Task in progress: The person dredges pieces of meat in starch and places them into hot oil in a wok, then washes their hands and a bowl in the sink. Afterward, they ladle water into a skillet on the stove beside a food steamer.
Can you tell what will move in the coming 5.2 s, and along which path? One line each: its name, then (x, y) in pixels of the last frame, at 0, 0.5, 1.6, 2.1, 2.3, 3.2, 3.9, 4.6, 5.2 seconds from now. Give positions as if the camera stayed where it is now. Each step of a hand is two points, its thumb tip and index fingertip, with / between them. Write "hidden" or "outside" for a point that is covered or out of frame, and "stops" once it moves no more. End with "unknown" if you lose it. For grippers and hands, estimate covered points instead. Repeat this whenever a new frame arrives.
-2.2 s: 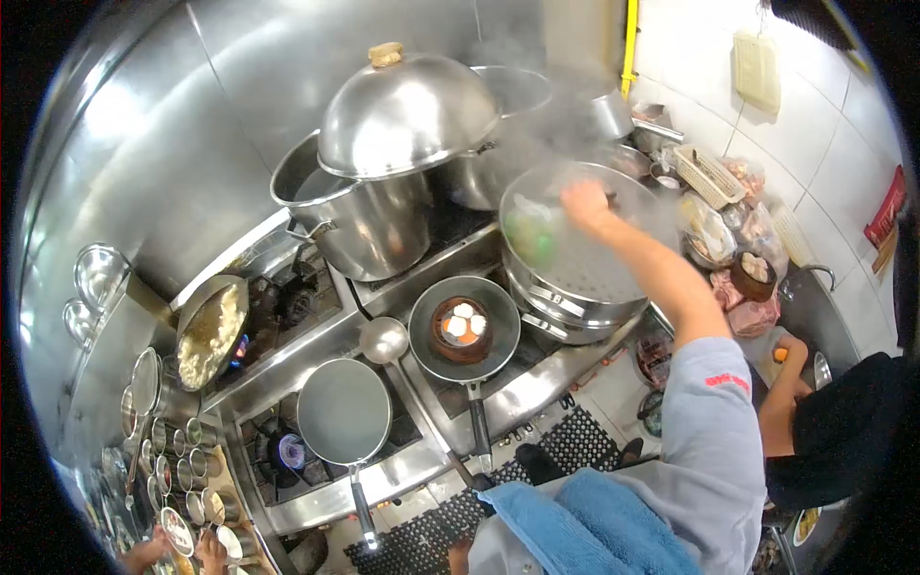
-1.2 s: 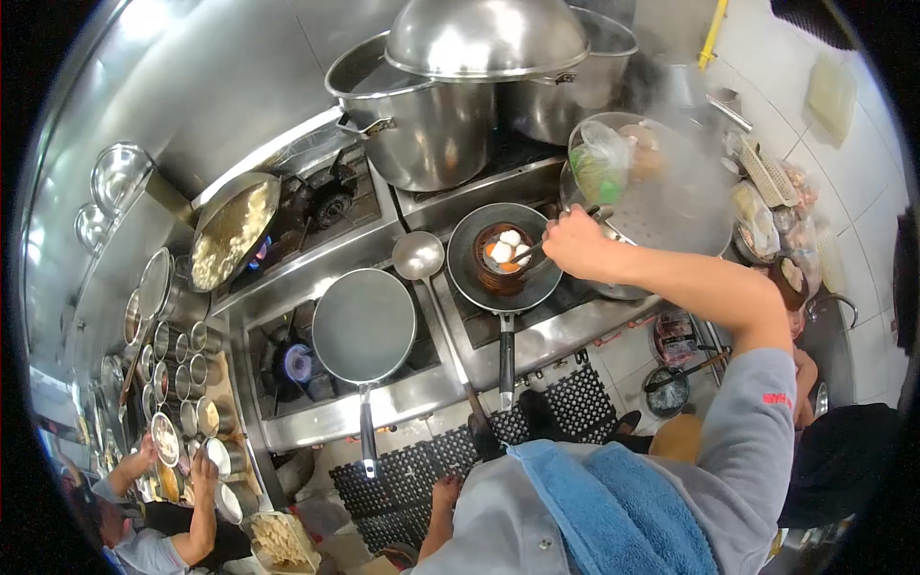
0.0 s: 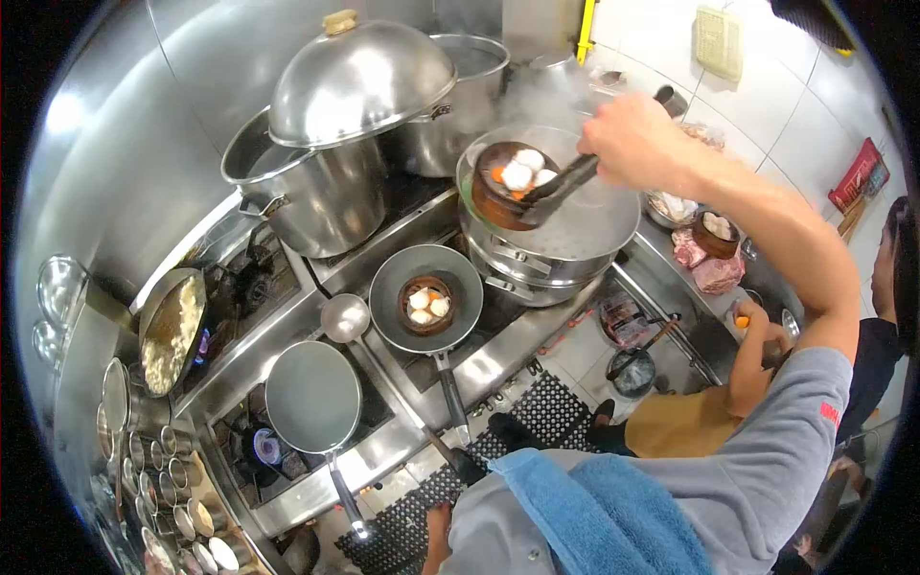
metal tongs: (578, 172) (617, 222) (486, 255) (454, 289) (438, 297) (580, 186) (590, 194) (637, 188) (614, 235)
bamboo basket of white dumplings: (516, 184) (582, 223) hidden (534, 245) (534, 245) hidden hidden hidden hidden
bamboo basket of white dumplings: (425, 305) (425, 305) (425, 305) (425, 305) (419, 306) (530, 199) (538, 224) stops
left hand: (449, 500)/(447, 503) (448, 502)/(449, 506) (447, 507)/(448, 511) (453, 525)/(452, 527) (452, 524)/(452, 524) (449, 503)/(449, 506) (451, 506)/(448, 509) (458, 501)/(455, 500) (464, 480)/(463, 482)
right hand: (614, 162)/(613, 154) (636, 219)/(638, 216) (527, 248)/(510, 238) (450, 311)/(450, 305) (441, 311)/(446, 307) (606, 180)/(608, 166) (597, 205)/(593, 197) (663, 179)/(662, 176) (613, 247)/(606, 239)

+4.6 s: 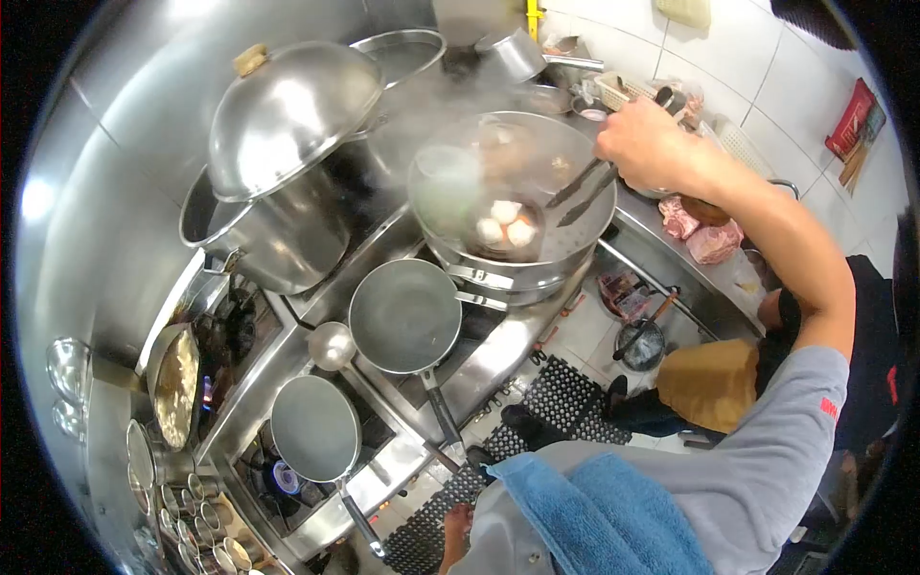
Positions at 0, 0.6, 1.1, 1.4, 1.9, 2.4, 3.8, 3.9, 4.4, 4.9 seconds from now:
metal tongs: (598, 178) (584, 228) (567, 225) (607, 215) (583, 227) (639, 167) (742, 166) (741, 171) (745, 160) (593, 157)
bamboo basket of siu mai: (704, 208) (704, 208) (704, 208) (704, 208) (704, 208) (704, 208) (704, 208) (707, 198) (700, 173) (523, 181)
left hand: (471, 508)/(468, 506) (474, 487)/(473, 489) (471, 493)/(471, 494) (469, 484)/(472, 486) (468, 480)/(473, 483) (473, 482)/(473, 488) (472, 481)/(473, 485) (473, 481)/(474, 485) (476, 483)/(475, 485) (465, 494)/(465, 501)
right hand: (629, 163)/(627, 158) (585, 243)/(576, 234) (598, 220)/(592, 213) (639, 221)/(631, 206) (597, 240)/(594, 233) (634, 173)/(635, 174) (733, 168)/(735, 167) (732, 171)/(735, 171) (754, 159)/(755, 160) (628, 148)/(612, 143)

